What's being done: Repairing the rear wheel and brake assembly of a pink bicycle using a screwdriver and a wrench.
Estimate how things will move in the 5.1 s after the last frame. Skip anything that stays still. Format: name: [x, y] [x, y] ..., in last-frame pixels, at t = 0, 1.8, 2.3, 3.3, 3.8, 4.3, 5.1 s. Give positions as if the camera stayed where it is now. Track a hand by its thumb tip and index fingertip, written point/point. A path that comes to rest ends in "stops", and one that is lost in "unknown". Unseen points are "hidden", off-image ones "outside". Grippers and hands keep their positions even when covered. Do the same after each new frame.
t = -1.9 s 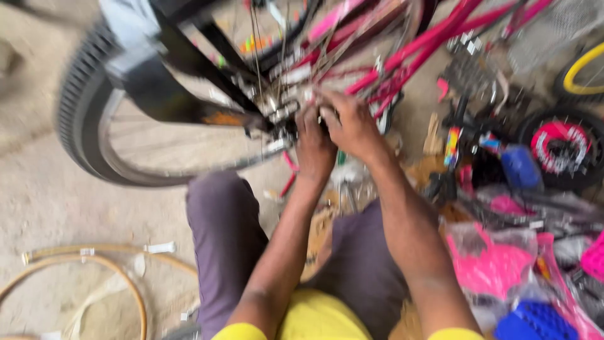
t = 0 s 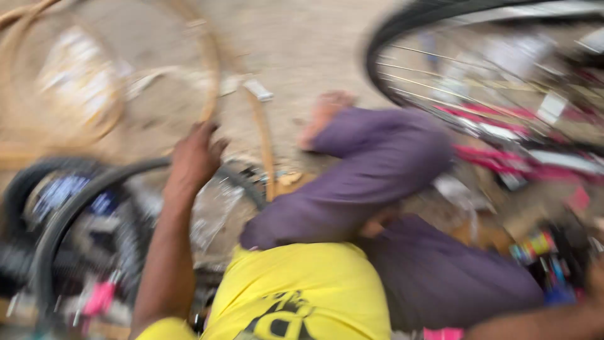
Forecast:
green-handled screwdriver: hidden [384, 280] [364, 274] [551, 222] [543, 217] [531, 214] [526, 214]
left hand: [226, 140]/[217, 125] [451, 199]/[480, 189] [562, 194]/outside [572, 171]/[594, 152] [573, 172]/[595, 153] [560, 168]/[585, 149] [567, 165]/[583, 151]
right hand: [592, 236]/[566, 225] [362, 279]/[373, 280] [368, 280]/[372, 272] [532, 232]/[570, 237] [547, 234]/[553, 228] [537, 234]/[535, 225] [530, 230]/[532, 218]

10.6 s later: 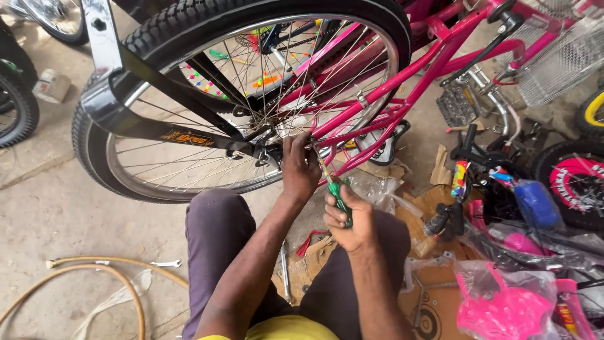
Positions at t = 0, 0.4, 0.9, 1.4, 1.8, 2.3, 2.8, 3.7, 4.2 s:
green-handled screwdriver: [333, 188] [331, 189] [330, 189] [331, 182] [330, 179] [330, 185] [348, 250] hidden hidden
small metal nut: hidden hidden hidden hidden hidden hidden hidden [245, 185] [260, 195]
left hand: [312, 149]/[308, 132] [312, 150]/[311, 132] [311, 153]/[307, 130] [309, 160]/[300, 127] [302, 164]/[299, 130] [309, 167]/[312, 133] [287, 187]/[291, 168] [193, 163]/[177, 154] [79, 156]/[91, 180]
right hand: [341, 190]/[333, 182] [327, 198]/[329, 184] [330, 195]/[330, 186] [328, 187]/[330, 170] [335, 188]/[328, 177] [335, 189]/[328, 180] [356, 252]/[347, 239] [316, 250]/[314, 240] [264, 252]/[263, 247]

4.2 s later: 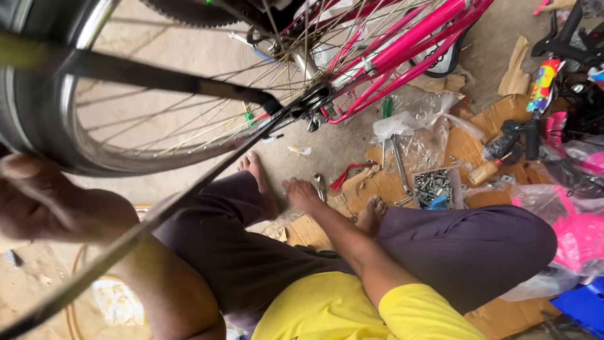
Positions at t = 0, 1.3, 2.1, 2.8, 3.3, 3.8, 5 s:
silver ring wrench: [321, 191] [313, 205] [343, 187] hidden hidden hidden hidden
left hand: [9, 181]/[51, 200] outside unknown
right hand: [290, 190]/[289, 184] [310, 195]/[312, 192] [341, 140]/[339, 162] [289, 189]/[293, 192] [341, 158]/[371, 158] outside outside

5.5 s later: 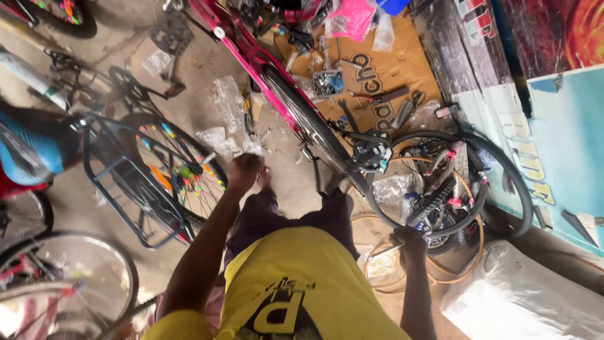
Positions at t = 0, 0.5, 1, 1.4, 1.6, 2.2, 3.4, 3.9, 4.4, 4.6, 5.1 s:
silver ring wrench: [389, 247] [330, 247] hidden hidden hidden hidden hidden hidden [290, 182] [287, 166] [270, 178]
blue bicycle with rear rack and spoke beads: [104, 151] [104, 151] [111, 156] [111, 156] [103, 159] [62, 192] [73, 169] [73, 169] [73, 169] hidden hidden
left hand: [262, 160]/[263, 163] [249, 194]/[247, 188] [166, 221]/[161, 222] [168, 222]/[170, 231] [155, 231]/[158, 239] [107, 276]/[100, 273] [183, 229]/[177, 233] [207, 191]/[203, 189] [266, 95]/[252, 85] [267, 99]/[253, 82] [273, 116]/[279, 91]
right hand: [400, 234]/[398, 231] [346, 217]/[335, 225] [336, 223]/[334, 233] [346, 239]/[345, 248] [341, 241]/[340, 250] [310, 234]/[311, 244] [306, 246]/[304, 250] [279, 216]/[280, 213] [286, 164]/[287, 168] [283, 161]/[289, 164] [283, 155]/[285, 151]

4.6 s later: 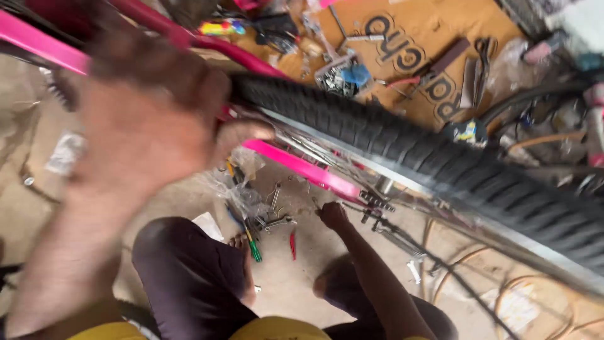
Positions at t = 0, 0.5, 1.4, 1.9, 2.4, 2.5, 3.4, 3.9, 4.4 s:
silver ring wrench: [323, 215] [314, 260] stops
small metal nut: hidden [318, 212] [362, 228] [365, 221] [362, 227] [366, 222] [339, 230] [364, 223] [365, 226]
left hand: [263, 134]/[196, 99] [309, 184]/[302, 83] [302, 161]/[269, 87] [298, 161]/[267, 85] [297, 162]/[267, 92] [297, 158]/[267, 85] [300, 153]/[269, 77] [302, 154]/[272, 75] [299, 160]/[271, 64]
right hand: [316, 211]/[325, 212] [321, 214]/[320, 205] [362, 229]/[363, 230] [364, 227]/[361, 227] [361, 220]/[357, 224] [358, 220]/[354, 222] [341, 235]/[346, 229] [355, 222]/[362, 223] [357, 224]/[364, 231]

